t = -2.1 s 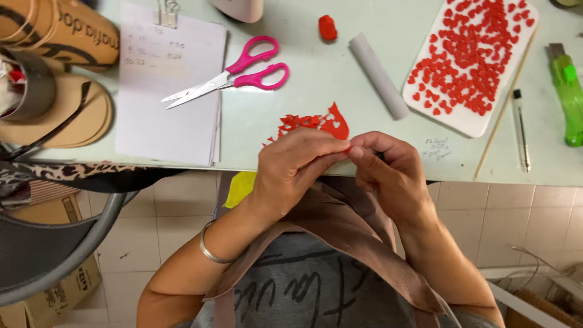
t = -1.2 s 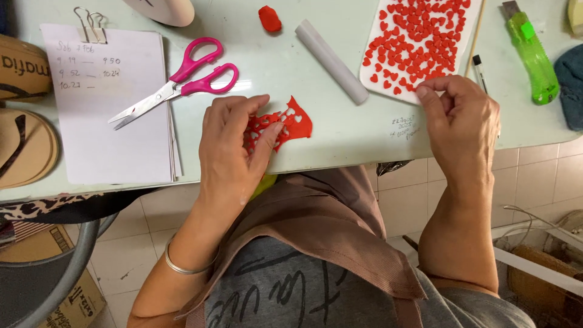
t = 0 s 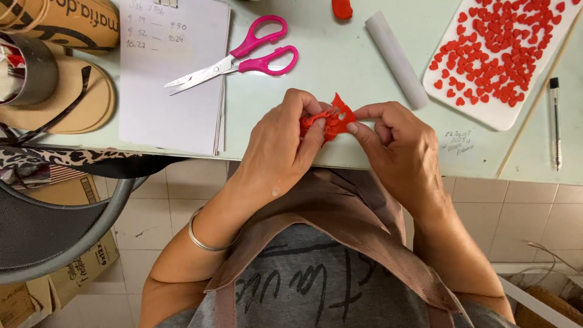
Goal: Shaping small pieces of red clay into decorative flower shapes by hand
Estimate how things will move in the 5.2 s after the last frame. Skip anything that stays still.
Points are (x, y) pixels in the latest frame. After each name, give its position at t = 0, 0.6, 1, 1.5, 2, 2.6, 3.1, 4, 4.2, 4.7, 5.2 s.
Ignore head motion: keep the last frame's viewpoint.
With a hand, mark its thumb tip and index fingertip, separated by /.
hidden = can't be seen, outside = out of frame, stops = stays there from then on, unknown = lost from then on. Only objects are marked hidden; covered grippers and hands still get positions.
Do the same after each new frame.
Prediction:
red clay sheet with heart cutouts: (330, 120) (327, 130) (324, 128) (321, 127) (324, 127) (326, 128) (322, 128) (323, 128) (322, 131) (326, 127) (325, 126)
tiny red clay heart: hidden hidden hidden hidden hidden (352, 121) (349, 120) (347, 120) (371, 116) (428, 107) hidden
left hand: (320, 122)/(315, 114) (332, 124)/(322, 106) (331, 120)/(320, 107) (343, 130)/(333, 108) (338, 120)/(338, 96) (345, 127)/(351, 122) (344, 124)/(348, 127) (347, 125)/(350, 127) (346, 124)/(351, 122) (341, 121)/(343, 116) (334, 120)/(335, 108)
right hand: (352, 125)/(356, 117) (361, 126)/(365, 130) (350, 127)/(349, 122) (343, 126)/(352, 119) (347, 124)/(352, 119) (354, 127)/(360, 123) (351, 124)/(355, 113) (349, 126)/(352, 118) (351, 125)/(351, 119) (438, 106)/(433, 115) (492, 106)/(497, 102)

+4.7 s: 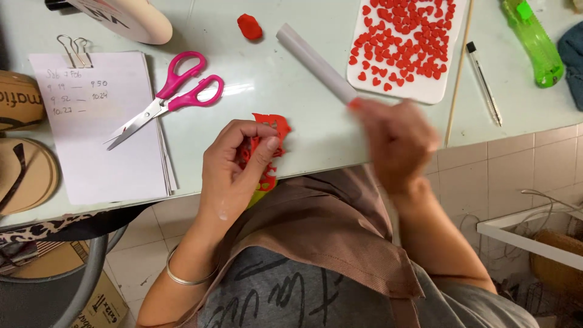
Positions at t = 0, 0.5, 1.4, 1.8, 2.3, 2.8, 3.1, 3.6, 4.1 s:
red clay sheet with heart cutouts: (266, 146) (265, 144) (259, 146) (260, 146) (257, 148) (251, 156) (247, 158) stops
tiny red clay heart: hidden hidden hidden (276, 139) (288, 135) (283, 140) (280, 139) (278, 142) (273, 138)
left hand: (273, 139)/(275, 132) (269, 138)/(266, 127) (263, 143)/(259, 124) (268, 148)/(264, 129) (270, 142)/(262, 125) (275, 144)/(276, 139) (274, 146)/(276, 141) (272, 146)/(278, 145) (268, 144)/(272, 138)
right hand: (360, 102)/(361, 110) (419, 86)/(422, 81) (281, 138)/(279, 128) (282, 141)/(280, 131) (290, 141)/(291, 134) (286, 141)/(289, 133) (287, 138)/(289, 132) (286, 139)/(288, 136) (259, 208)/(245, 192)

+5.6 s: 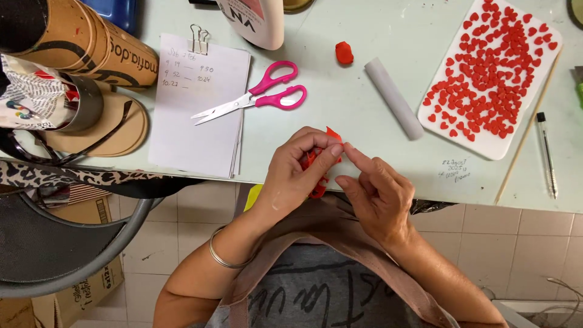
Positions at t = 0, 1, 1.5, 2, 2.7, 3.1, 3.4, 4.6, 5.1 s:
red clay sheet with heart cutouts: (315, 159) (315, 161) (315, 163) (314, 163) (314, 163) (312, 163) (312, 162) (319, 165) (329, 162)
tiny red clay heart: (343, 146) (346, 150) (347, 153) (348, 152) (349, 153) (348, 152) (342, 149) (348, 156) (432, 145)
left hand: (342, 149)/(346, 152) (342, 153)/(347, 153) (345, 153)/(349, 157) (344, 153)/(349, 156) (347, 157)/(349, 153) (346, 159)/(346, 149) (342, 153)/(344, 149) (347, 163)/(348, 155) (346, 161)/(350, 153)
right hand: (340, 175)/(349, 148) (348, 172)/(356, 151) (348, 156)/(355, 146) (353, 156)/(356, 148) (351, 157)/(352, 151) (349, 158)/(351, 156) (354, 160)/(352, 149) (350, 159)/(350, 151) (395, 155)/(394, 156)

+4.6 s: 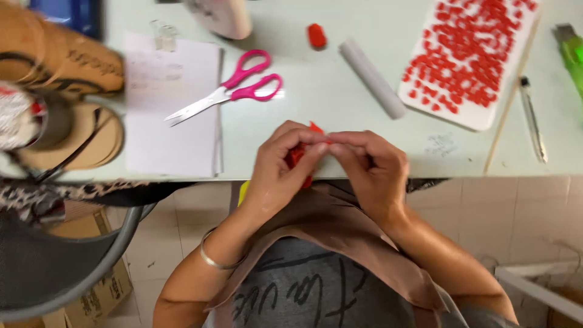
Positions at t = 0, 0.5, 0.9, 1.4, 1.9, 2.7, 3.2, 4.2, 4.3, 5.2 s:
red clay sheet with heart cutouts: (299, 155) (310, 150) (308, 148) (305, 150) (304, 141) (306, 133) (306, 133) (307, 133) (308, 132) (306, 151)
tiny red clay heart: (328, 142) (414, 121) (466, 108) (487, 98) (471, 95) (467, 106) (480, 98) (482, 100) (482, 100) hidden
left hand: (328, 150)/(328, 141) (327, 147)/(330, 139) (318, 146)/(316, 118) (311, 167)/(304, 129) (302, 140)/(299, 124) (314, 158)/(302, 112) (314, 155)/(303, 118) (313, 154)/(305, 119) (315, 154)/(305, 118) (307, 153)/(308, 149)
right hand: (331, 145)/(330, 137) (376, 136)/(376, 137) (473, 108)/(472, 112) (496, 103)/(493, 99) (478, 100)/(477, 97) (467, 108)/(479, 110) (494, 101)/(488, 102) (501, 99)/(498, 101) (496, 99)/(489, 103) (474, 83)/(475, 69)

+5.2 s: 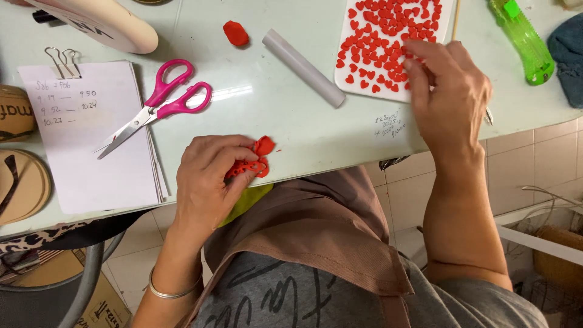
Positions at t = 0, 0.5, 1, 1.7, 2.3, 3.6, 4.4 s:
red clay sheet with heart cutouts: (252, 161) (252, 160) (252, 160) (248, 149) (251, 131) (237, 119) (261, 105)
left hand: (254, 163)/(254, 158) (254, 162)/(253, 156) (246, 166)/(250, 160) (236, 164)/(232, 149) (257, 154)/(245, 131) (222, 129)/(229, 109) (215, 136)/(190, 101)
right hand: (410, 60)/(409, 46) (405, 54)/(406, 44) (429, 46)/(426, 33) (277, 115)/(273, 91) (259, 141)/(263, 136) (246, 123)/(234, 91) (264, 104)/(264, 103)

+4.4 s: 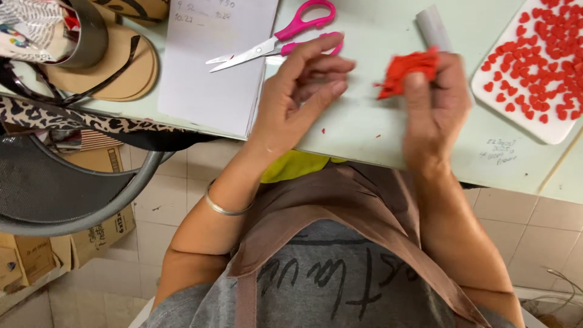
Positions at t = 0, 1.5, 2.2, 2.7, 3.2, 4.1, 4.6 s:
red clay sheet with heart cutouts: (407, 73) (405, 88) (388, 100) (400, 97) (380, 97) (366, 76) (366, 81)
left hand: (343, 87)/(338, 41) (380, 94)/(395, 78) (381, 92)/(385, 82) (384, 126)/(392, 84) (384, 108)/(383, 82) (363, 83)/(365, 58) (360, 89)/(365, 64)
right hand: (416, 71)/(407, 72) (401, 92)/(401, 72) (392, 120)/(395, 86) (417, 82)/(401, 81) (387, 122)/(389, 94) (381, 132)/(385, 133) (385, 131)/(387, 138)

